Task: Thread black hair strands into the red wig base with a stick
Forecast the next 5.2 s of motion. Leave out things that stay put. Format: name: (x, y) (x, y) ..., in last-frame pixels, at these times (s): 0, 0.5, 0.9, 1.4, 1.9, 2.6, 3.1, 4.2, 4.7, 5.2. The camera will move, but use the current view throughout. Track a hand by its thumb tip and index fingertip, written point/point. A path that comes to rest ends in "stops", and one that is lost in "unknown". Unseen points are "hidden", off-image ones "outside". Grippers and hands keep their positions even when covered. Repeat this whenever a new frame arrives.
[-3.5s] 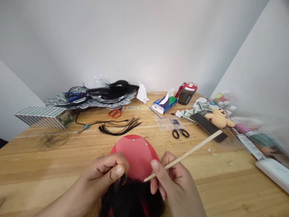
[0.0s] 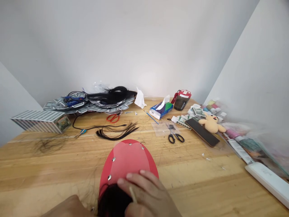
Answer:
long wooden hook stick: (135, 199) (145, 199) (156, 199) (177, 200) (219, 152) (236, 142) (247, 135) (202, 167) (165, 174) (255, 153)
small lock of black hair: hidden hidden (126, 178) (147, 161) (137, 138) (141, 135) (120, 125) (137, 147) (140, 158) (140, 138)

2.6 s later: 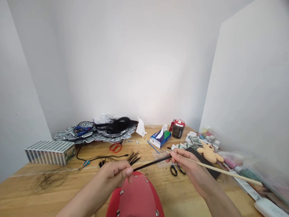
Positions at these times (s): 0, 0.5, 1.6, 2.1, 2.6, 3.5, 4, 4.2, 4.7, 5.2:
long wooden hook stick: (214, 169) (224, 164) (192, 189) (168, 200) (225, 177) (146, 201) (178, 198) (170, 200) (197, 204) (192, 200)
small lock of black hair: (147, 165) (131, 155) (145, 176) (147, 185) (146, 167) (134, 171) (144, 177) (146, 181) (146, 180) (138, 178)
left hand: (137, 166)/(126, 184) (113, 152)/(104, 169) (145, 177)/(140, 194) (143, 183)/(145, 194) (132, 168)/(126, 184) (137, 154)/(133, 167) (142, 174)/(140, 187) (144, 180)/(144, 191) (144, 176)/(148, 179) (134, 175)/(132, 190)
right hand: (169, 150)/(173, 161) (180, 142)/(183, 151) (170, 164)/(172, 180) (145, 190)/(143, 189) (169, 153)/(173, 165) (135, 194)/(137, 201) (162, 171)/(156, 174) (150, 183)/(148, 167) (154, 173)/(156, 199) (149, 168)/(149, 187)

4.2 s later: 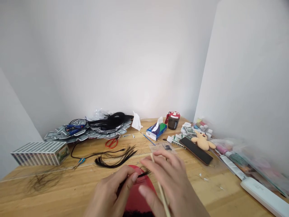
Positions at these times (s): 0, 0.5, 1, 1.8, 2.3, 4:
long wooden hook stick: (162, 193) (188, 194) (183, 191) (162, 195) (168, 195) outside
small lock of black hair: (139, 175) (138, 175) (130, 174) (137, 178) (137, 179) hidden
left hand: (136, 176)/(137, 185) (135, 172)/(141, 174) (123, 173)/(123, 187) unknown
right hand: (142, 178)/(140, 162) (145, 168)/(149, 193) (140, 164)/(142, 182) (132, 186)/(131, 177) (138, 177)/(138, 184) (153, 209)/outside

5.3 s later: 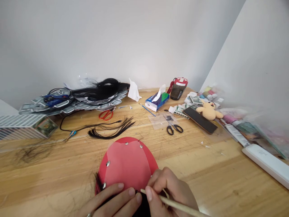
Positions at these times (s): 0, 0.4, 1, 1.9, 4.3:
long wooden hook stick: (181, 207) (208, 193) (198, 170) (194, 166) (188, 165)
right hand: (149, 182)/(151, 202) (144, 179)/(153, 192) (144, 173)/(152, 184) (151, 172)/(151, 185) (150, 170)/(154, 181)

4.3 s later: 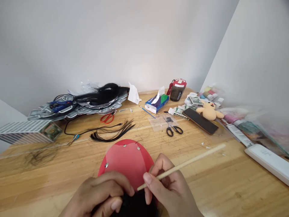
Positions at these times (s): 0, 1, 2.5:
long wooden hook stick: (182, 165) (190, 174) (182, 164)
small lock of black hair: hidden (122, 191) (127, 197)
right hand: (144, 170)/(150, 182) (142, 175)/(150, 190) (143, 160)/(154, 187)

